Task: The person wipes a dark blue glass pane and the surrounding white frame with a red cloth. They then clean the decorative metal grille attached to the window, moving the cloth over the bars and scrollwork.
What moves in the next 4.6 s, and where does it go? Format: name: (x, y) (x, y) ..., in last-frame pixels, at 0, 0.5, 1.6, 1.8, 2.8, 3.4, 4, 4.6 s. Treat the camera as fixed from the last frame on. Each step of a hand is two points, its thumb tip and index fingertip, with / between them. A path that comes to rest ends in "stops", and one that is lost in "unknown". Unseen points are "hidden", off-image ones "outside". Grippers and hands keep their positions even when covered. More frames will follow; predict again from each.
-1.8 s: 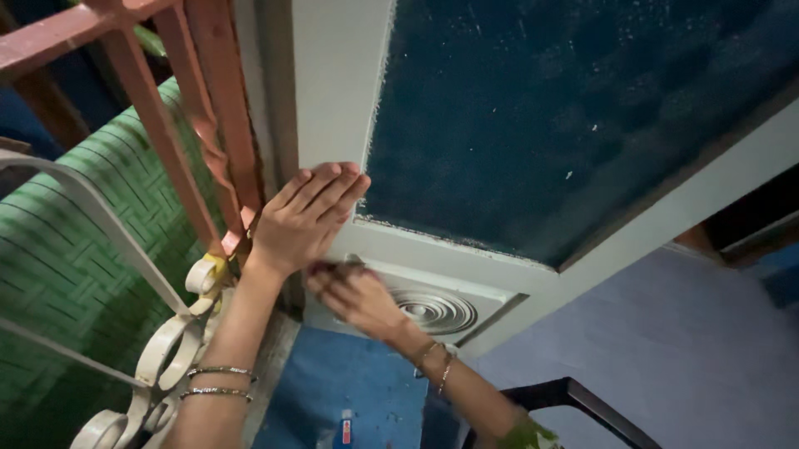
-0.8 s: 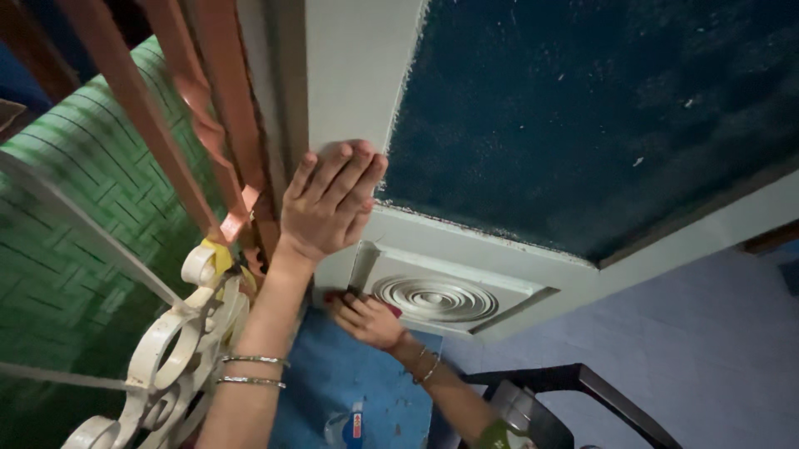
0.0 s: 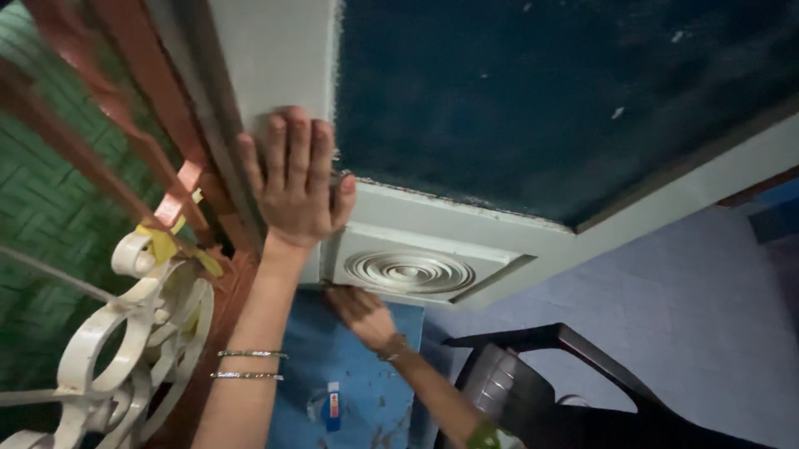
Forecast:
red cloth: (340, 294) (431, 316) (404, 274) (425, 281) (425, 296) (417, 300) (370, 294) (364, 316)
right hand: (346, 312)/(333, 289) (436, 321)/(432, 297) (397, 286)/(403, 260) (432, 284)/(434, 264) (432, 306)/(431, 283) (427, 292)/(444, 274) (368, 299)/(372, 274) (382, 307)/(393, 281)

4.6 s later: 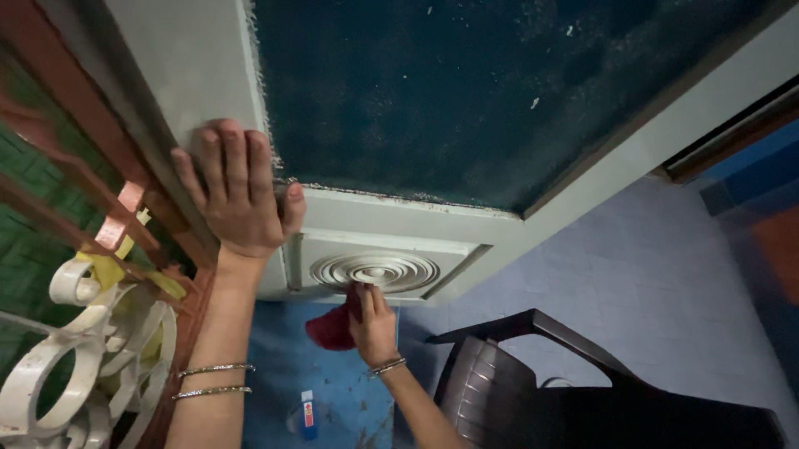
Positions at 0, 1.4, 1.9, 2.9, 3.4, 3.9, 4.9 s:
red cloth: (335, 326) (318, 296) (329, 307) (388, 311) (410, 304) (415, 305) (360, 264)
left hand: (287, 183)/(254, 137) (290, 185)/(253, 137) (288, 184)/(253, 136) (284, 184)/(247, 135) (285, 182)/(246, 133) (281, 182)/(245, 134) (284, 201)/(229, 130)
right hand: (353, 314)/(362, 288) (321, 315)/(308, 299) (337, 320)/(321, 301) (391, 315)/(382, 298) (414, 311)/(407, 290) (422, 311)/(414, 288) (369, 273)/(350, 246)

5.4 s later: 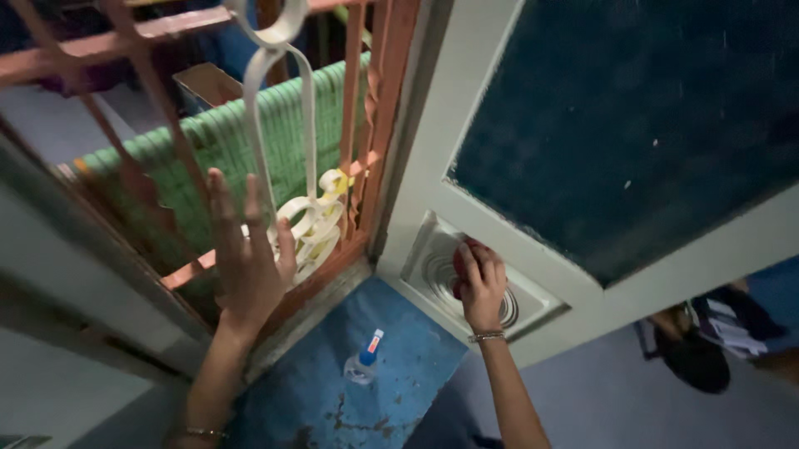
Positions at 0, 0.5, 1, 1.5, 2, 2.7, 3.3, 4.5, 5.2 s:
red cloth: (464, 264) (371, 253) (264, 218) (271, 250) (283, 234) (271, 235) (245, 161) (229, 95) (248, 105)
left hand: (282, 217)/(250, 178) (231, 173)/(174, 115) (245, 206)/(218, 160) (245, 212)/(235, 167) (246, 219)/(240, 173) (233, 236)/(223, 189) (187, 155)/(149, 106) (192, 173)/(165, 135) (246, 200)/(238, 164)
right hand: (470, 275)/(463, 247) (391, 251)/(381, 217) (274, 229)/(255, 193) (287, 235)/(263, 206) (296, 224)/(273, 190) (291, 224)/(276, 181) (226, 149)/(241, 133) (234, 123)/(205, 74) (256, 131)/(233, 94)

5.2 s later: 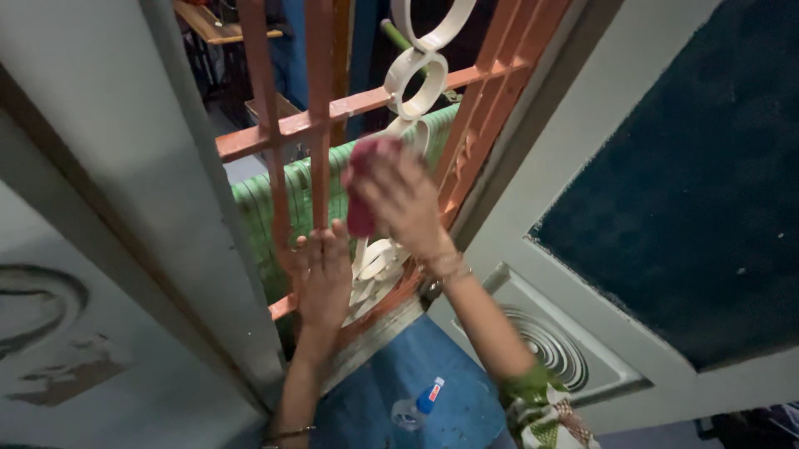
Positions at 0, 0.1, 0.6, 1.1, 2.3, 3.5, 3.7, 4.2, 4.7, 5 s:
red cloth: (367, 181) (360, 225) (355, 208) (401, 151) (405, 171) (406, 180) (406, 181) (416, 166) (412, 171) (408, 207)
left hand: (337, 256)/(336, 224) (343, 262)/(344, 231) (368, 272)/(338, 237) (388, 182)/(351, 131) (388, 136)/(374, 136) (389, 140)/(376, 141) (391, 142)/(378, 142) (398, 142)/(385, 132) (394, 150)/(377, 125) (392, 151)/(384, 148)
right hand: (369, 202)/(359, 173) (362, 241)/(346, 223) (366, 225)/(343, 210) (416, 122)/(422, 102) (385, 173)/(410, 150) (388, 175)/(405, 155) (390, 175)/(407, 157) (401, 162)/(424, 134) (393, 173)/(424, 144) (386, 208)/(406, 183)

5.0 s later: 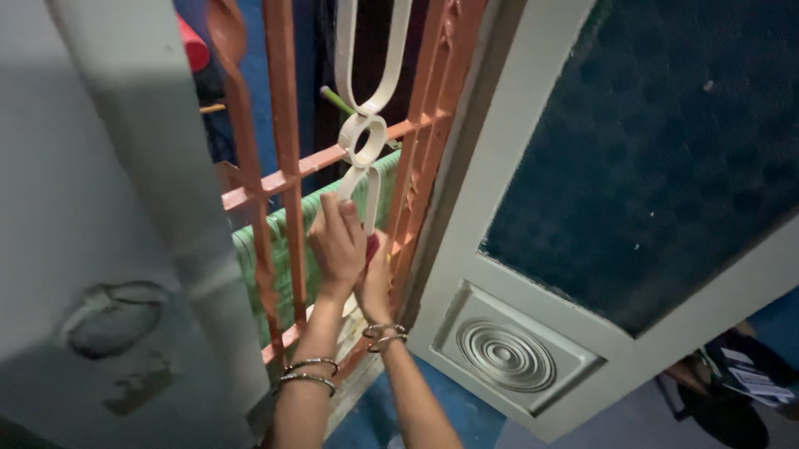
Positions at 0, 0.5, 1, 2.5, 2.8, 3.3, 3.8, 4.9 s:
red cloth: (372, 248) (387, 300) outside (408, 342) (438, 264) outside outside outside
left hand: (348, 201)/(342, 200) (355, 213)/(342, 202) (352, 220)/(346, 215) (335, 290)/(323, 289) (344, 310)/(319, 300) outside outside outside
right hand: (353, 252)/(368, 228) (405, 301)/(403, 282) (424, 428)/(448, 411) (422, 306)/(410, 301) (451, 253)/(443, 235) outside outside outside

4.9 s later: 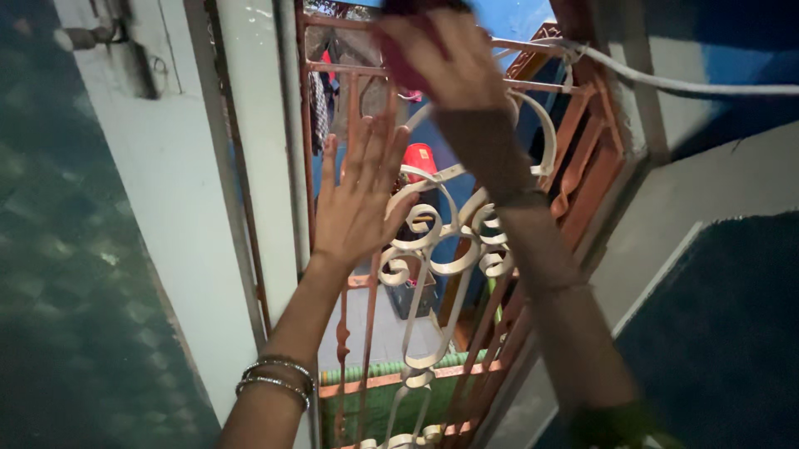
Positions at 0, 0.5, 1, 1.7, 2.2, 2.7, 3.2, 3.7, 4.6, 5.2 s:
red cloth: (412, 44) (392, 49) outside outside (442, 15) (455, 19) (430, 29) (448, 30) (499, 10) (536, 20)
left hand: (416, 196)/(397, 129) (412, 191)/(386, 125) (415, 165)/(386, 90) (415, 164)/(377, 94) (414, 178)/(381, 105) (408, 179)/(377, 110) (407, 178)/(372, 109) stops
right hand: (421, 71)/(398, 30) (407, 54)/(389, 15) (443, 23)/outside (392, 35)/outside (432, 55)/outside (451, 57)/(441, 3) (406, 85)/(412, 36) (411, 80)/(411, 32) (480, 35)/outside (504, 74)/(524, 2)

